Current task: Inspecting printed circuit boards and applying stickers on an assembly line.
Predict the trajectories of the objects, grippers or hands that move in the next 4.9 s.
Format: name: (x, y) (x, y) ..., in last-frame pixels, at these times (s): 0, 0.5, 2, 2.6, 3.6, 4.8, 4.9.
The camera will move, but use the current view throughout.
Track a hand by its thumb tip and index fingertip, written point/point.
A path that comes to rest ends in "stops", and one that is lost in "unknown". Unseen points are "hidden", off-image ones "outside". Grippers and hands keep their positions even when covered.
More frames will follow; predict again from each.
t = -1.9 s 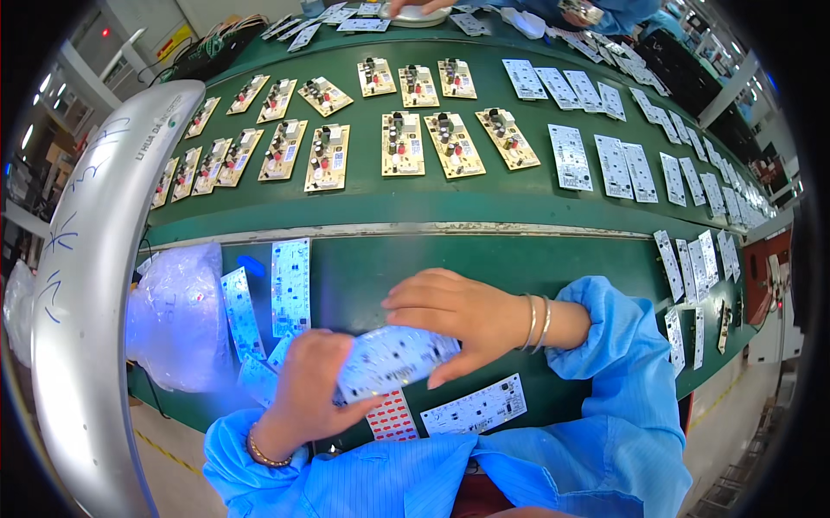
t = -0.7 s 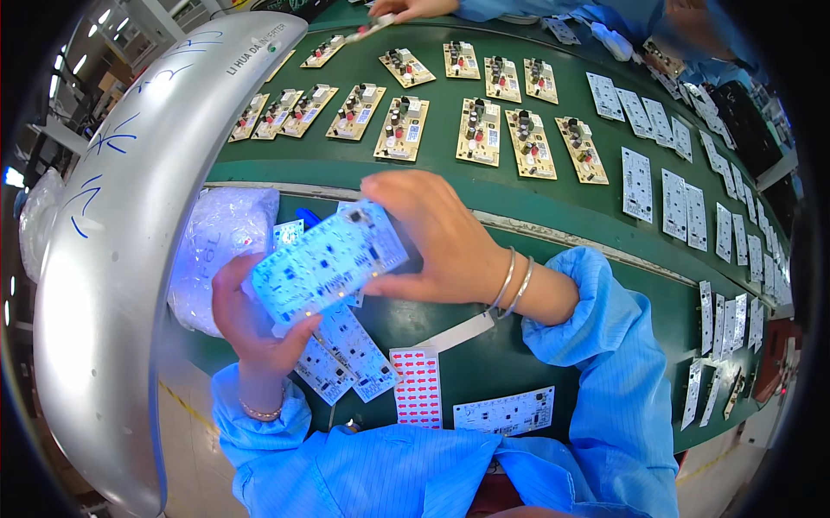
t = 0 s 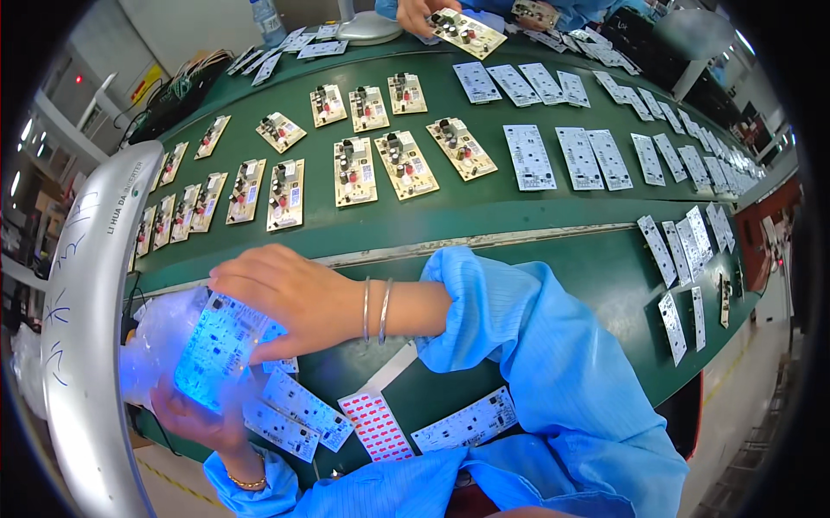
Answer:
circuit board with white back and beige component side: (223, 350) (223, 350) (180, 367) (184, 391) (189, 419) (244, 404) (253, 412)
left hand: (228, 386)/(151, 379) (227, 388)/(150, 381) (189, 371)/(226, 335) (180, 387)/(229, 329) (191, 368)/(218, 397) (167, 414)/(205, 368) (172, 413)/(195, 373)
right hand: (261, 359)/(220, 290) (261, 360)/(217, 286) (256, 335)/(216, 243) (256, 318)/(229, 242) (305, 417)/(238, 351) (297, 411)/(245, 352) (311, 423)/(259, 362)

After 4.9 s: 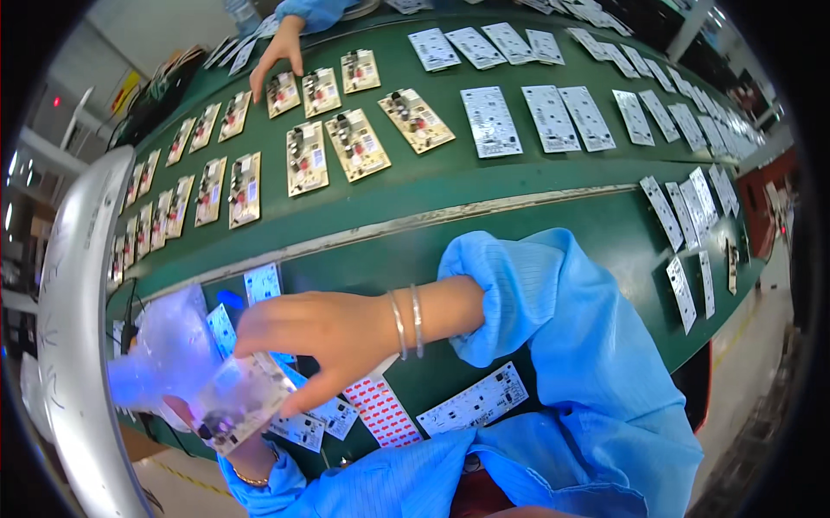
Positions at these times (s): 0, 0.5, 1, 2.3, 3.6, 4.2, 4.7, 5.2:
circuit board with white back and beige component side: (241, 400) (549, 104) (604, 105) (595, 119) stops
circuit board with white back and beige component side: (490, 122) (490, 122) (484, 113) (169, 291) (196, 299) (190, 343) (206, 283) (216, 284)
left hand: (173, 407)/(194, 365) (341, 382)/(326, 332) (510, 145)/(488, 111) (187, 343)/(119, 356) (178, 317)/(206, 298) (176, 321)/(190, 300) (173, 327)/(198, 286) (169, 328)/(196, 277)
right hand: (299, 409)/(242, 349) (574, 143)/(593, 110) (605, 116)/(625, 117) (329, 255)/(311, 249) (250, 294)/(196, 199) (286, 360)/(193, 324) (268, 269)/(233, 187) (269, 252)/(242, 189)

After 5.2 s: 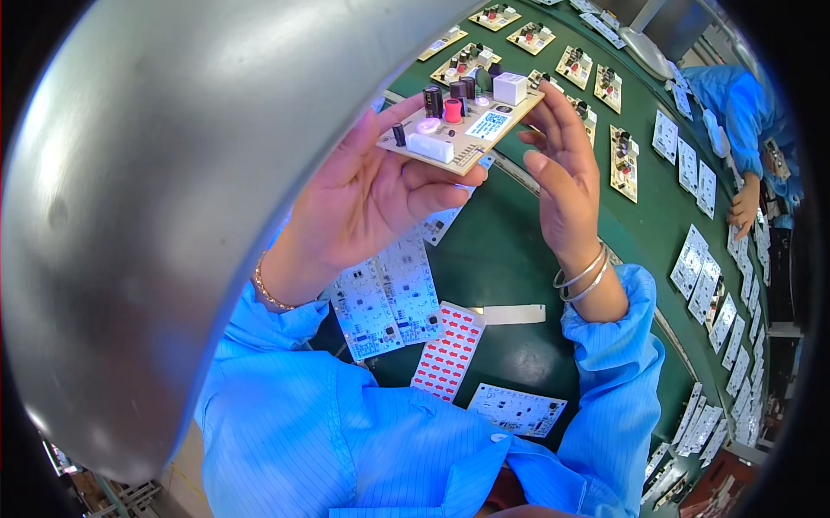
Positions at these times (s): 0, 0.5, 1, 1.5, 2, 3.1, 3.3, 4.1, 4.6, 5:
circuit board with white back and beige component side: (460, 123) (470, 131) (490, 156) (475, 202) (670, 190) (679, 219) (664, 197) (647, 186) stops
circuit board with white back and beige component side: (689, 260) (689, 260) (689, 260) (689, 260) (689, 260) (689, 260) (689, 260) (690, 248) (603, 189) (473, 165)
left hand: (350, 102)/(440, 94) (380, 112)/(447, 87) (430, 203)/(443, 113) (420, 214)/(419, 130) (434, 244)/(441, 179) (436, 307)/(459, 251) (436, 312)/(460, 255) (444, 321)/(463, 264) (436, 235)/(460, 145) (409, 209)/(399, 78)
right hand: (531, 156)/(540, 85) (528, 150)/(536, 84) (549, 179)/(570, 89) (539, 233)/(532, 212) (675, 212)/(656, 208) (688, 166)/(686, 188) (662, 138)/(667, 161) (655, 249)/(685, 231) (597, 222)/(603, 172) (510, 205)/(487, 146)

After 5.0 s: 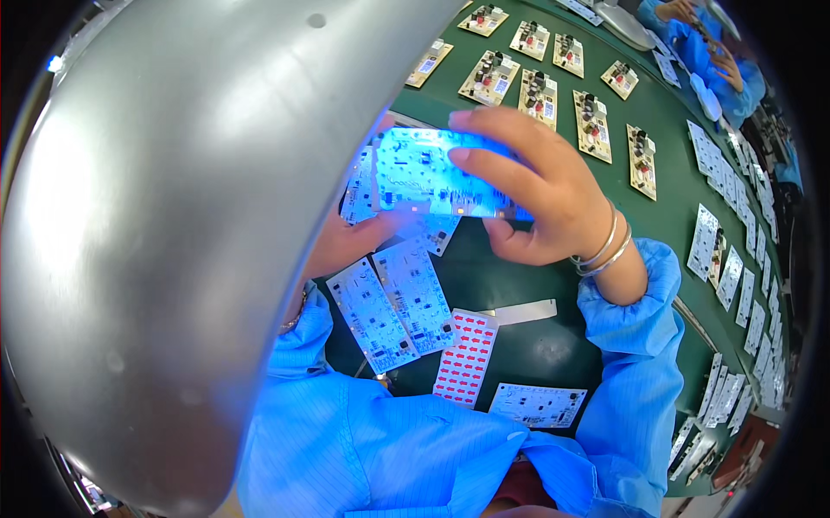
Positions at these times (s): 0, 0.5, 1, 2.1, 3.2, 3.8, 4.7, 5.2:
circuit board with white back and beige component side: (447, 172) (428, 144) (437, 143) (446, 159) (490, 193) (654, 166) (659, 181) (659, 181)
left hand: (406, 218)/(373, 100) (386, 189)/(249, 125) (393, 191)/(287, 126) (405, 199)/(346, 128) (433, 196)/(487, 214) (414, 368)/(416, 337) (394, 369)/(401, 307) (371, 356)/(372, 293)
right hand: (498, 201)/(465, 150) (499, 175)/(514, 93) unknown

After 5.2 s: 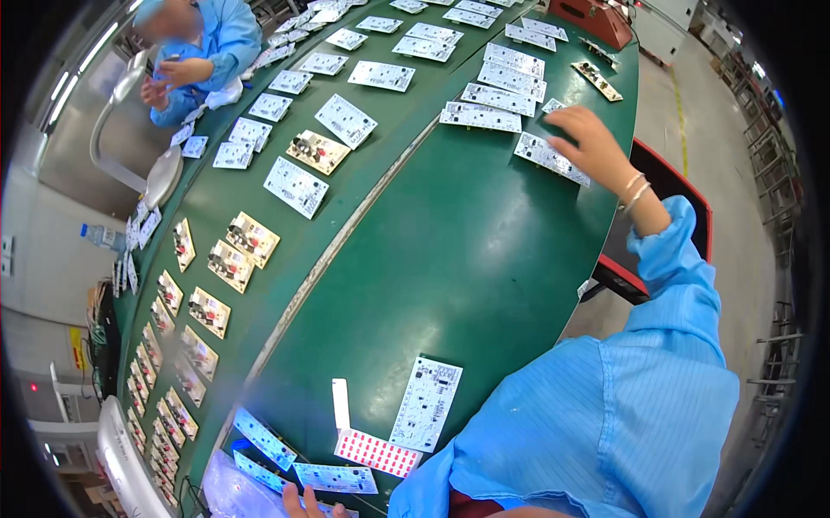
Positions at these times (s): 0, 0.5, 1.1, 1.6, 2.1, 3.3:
circuit board with white back and beige component side: (480, 117) (463, 163) (420, 209) (294, 390) (292, 496) hidden
left hand: (342, 504)/(308, 486) (326, 506)/(298, 494) (320, 515)/(292, 502) (349, 493)/(265, 493) (347, 482)/(251, 495) (343, 506)/(260, 509)
right hand: (551, 138)/(551, 115) (480, 170)/(474, 129) (445, 219)/(417, 175) (346, 425)/(288, 376) (338, 508)/(298, 469) outside/(341, 507)

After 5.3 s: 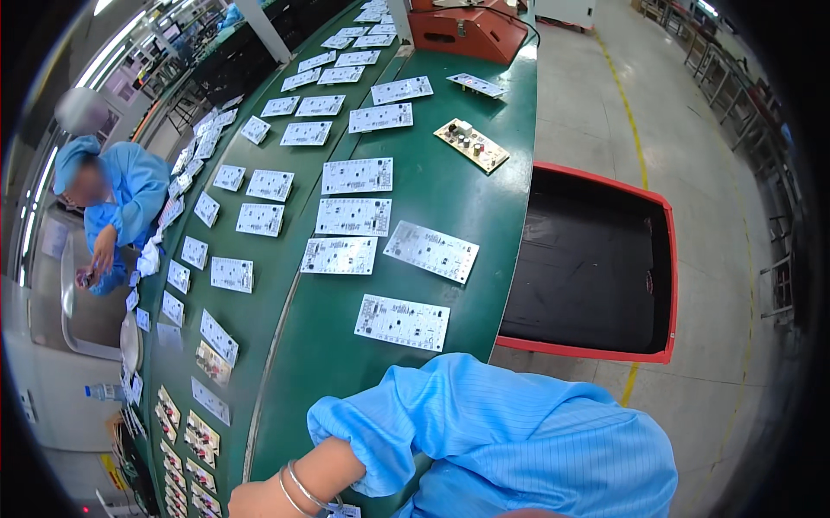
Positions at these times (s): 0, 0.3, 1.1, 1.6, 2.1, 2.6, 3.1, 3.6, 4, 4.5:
circuit board with white back and beige component side: (471, 145) (471, 145) (471, 145) (471, 145) (471, 145) (471, 145) (468, 139) (471, 128) (395, 98) (395, 98)
right hand: outside outside outside outside outside (243, 497)/(234, 479) (464, 158)/(475, 134) (494, 119)/(491, 121) (375, 156)/(380, 150) outside

